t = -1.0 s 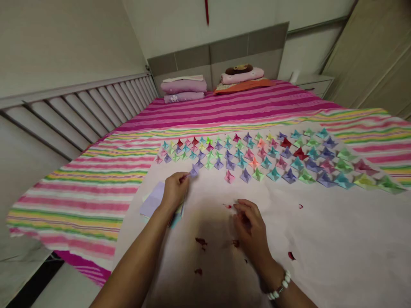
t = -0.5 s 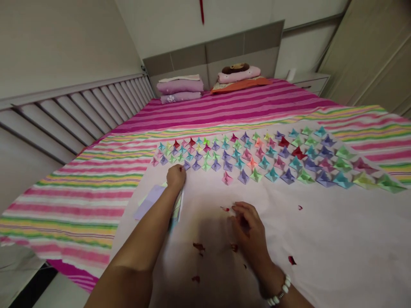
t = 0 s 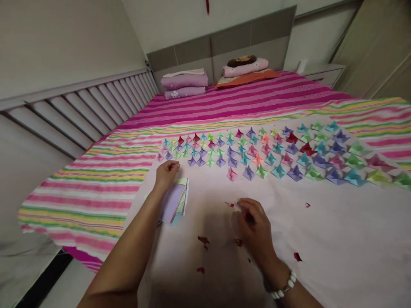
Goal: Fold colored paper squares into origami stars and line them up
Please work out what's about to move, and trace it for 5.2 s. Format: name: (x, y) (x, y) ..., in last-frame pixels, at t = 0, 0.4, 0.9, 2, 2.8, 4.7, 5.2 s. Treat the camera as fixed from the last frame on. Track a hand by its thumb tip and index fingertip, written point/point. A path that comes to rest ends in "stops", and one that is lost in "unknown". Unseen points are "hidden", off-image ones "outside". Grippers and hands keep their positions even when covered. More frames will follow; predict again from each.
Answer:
lavender paper square: (172, 203) (166, 196) (166, 199) (154, 195) (194, 214) hidden (261, 236)
left hand: (179, 164)/(179, 163) (179, 209)/(170, 194) (174, 214)/(167, 197) (147, 203)/(148, 202) (166, 208)/(176, 196) unknown
right hand: (239, 211)/(237, 205) (236, 213)/(235, 207) (236, 213)/(235, 208) (236, 213)/(235, 208) (236, 225)/(232, 226) unknown

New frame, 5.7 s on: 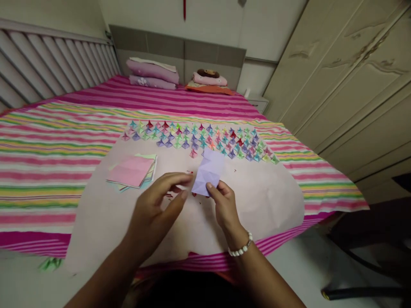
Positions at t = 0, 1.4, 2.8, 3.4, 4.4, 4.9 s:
lavender paper square: (209, 173) (201, 176) (184, 186) (193, 195) (197, 193) (196, 200)
right hand: (208, 183)/(205, 185) (206, 183)/(207, 180) (196, 197)/(195, 199) (195, 195)/(197, 193) (199, 189)/(202, 178) (197, 186)/(200, 186)

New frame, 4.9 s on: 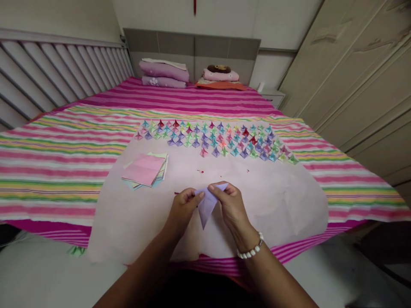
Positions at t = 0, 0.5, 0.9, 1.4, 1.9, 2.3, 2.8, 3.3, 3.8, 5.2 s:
lavender paper square: (208, 201) (202, 198) (202, 197) (205, 194) (208, 192) (204, 199) (205, 197) (204, 187) stops
left hand: (207, 193)/(203, 199) (202, 189)/(201, 194) (202, 189)/(201, 193) (204, 187)/(203, 192) (210, 193)/(203, 184) (200, 198)/(199, 185) (201, 196)/(204, 189) (201, 189)/(204, 187) (199, 187)/(202, 189) (202, 199)/(209, 192)
right hand: (209, 187)/(212, 187) (223, 180)/(214, 182) (211, 189)/(209, 185) (205, 190)/(206, 187) (207, 191)/(205, 190) (209, 193)/(202, 190) (211, 192)/(208, 188) (219, 185)/(211, 179) (209, 194)/(208, 189) (210, 193)/(208, 192)

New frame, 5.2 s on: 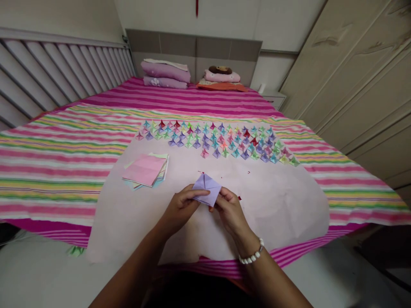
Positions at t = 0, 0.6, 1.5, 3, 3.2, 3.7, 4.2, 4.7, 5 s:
lavender paper square: (207, 189) (204, 188) (207, 189) (207, 189) (206, 190) (206, 193) (204, 194) (204, 197) (201, 195)
left hand: (203, 200)/(210, 193) (203, 194)/(205, 186) (199, 195)/(198, 190) (203, 197)/(203, 189) (204, 198)/(207, 187) (204, 197)/(206, 188) (201, 193)/(203, 191) (202, 195)/(197, 196) (196, 187)/(198, 186)
right hand: (211, 194)/(209, 194) (210, 199)/(208, 193) (210, 195)/(212, 194) (204, 196)/(205, 192) (204, 197)/(204, 195) (206, 197)/(206, 195) (205, 197)/(210, 184) (207, 196)/(209, 197) (210, 192)/(209, 192)

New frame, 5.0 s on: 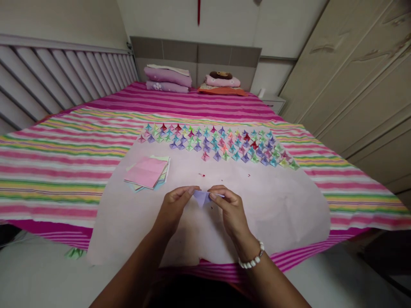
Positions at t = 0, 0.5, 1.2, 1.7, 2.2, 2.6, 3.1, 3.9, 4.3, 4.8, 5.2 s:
lavender paper square: (202, 197) (201, 189) (206, 203) (206, 199) (205, 195) (208, 201) (211, 195) (205, 193) (203, 197) (205, 197) (207, 193)
left hand: (197, 189)/(199, 188) (200, 191)/(200, 194) (202, 198)/(199, 197) (202, 196)/(200, 195) (204, 198)/(205, 191) (204, 197)/(204, 192) (202, 202)/(212, 196) (207, 195)/(197, 178) (204, 188)/(201, 195) (205, 186)/(202, 199) (205, 193)/(199, 183)
right hand: (210, 195)/(210, 194) (212, 192)/(209, 195) (210, 192)/(209, 197) (204, 200)/(206, 199) (210, 198)/(206, 201) (212, 198)/(211, 195) (213, 194)/(213, 194) (205, 199)/(210, 203) (201, 203)/(205, 206) (202, 203)/(203, 209) (204, 201)/(207, 209)

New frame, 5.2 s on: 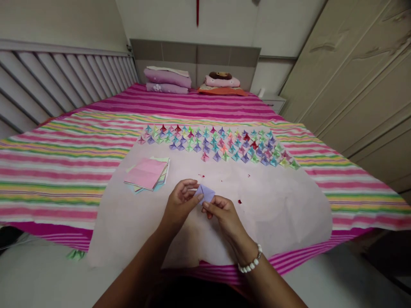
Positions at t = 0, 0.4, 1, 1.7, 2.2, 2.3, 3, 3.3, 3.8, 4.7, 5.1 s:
lavender paper square: (205, 194) (205, 194) (204, 194) (204, 196) (204, 191) (204, 190) (207, 198) (206, 197) (205, 203) (201, 198) (201, 193)
left hand: (203, 194)/(198, 184) (202, 199)/(205, 194) (205, 199)/(206, 195) (202, 195)/(196, 179) (208, 198)/(202, 188) (207, 197)/(204, 195) (209, 203)/(210, 202) (198, 192)/(203, 190) (200, 197)/(204, 198) (197, 190)/(201, 192) (205, 197)/(204, 197)
right hand: (203, 202)/(205, 210) (203, 203)/(205, 210) (203, 204)/(202, 207) (209, 196)/(210, 201) (211, 194)/(210, 198) (211, 194)/(209, 198) (210, 199)/(211, 200) (209, 199)/(210, 200) (209, 201)/(209, 196) (208, 196)/(207, 199) (212, 194)/(211, 199)

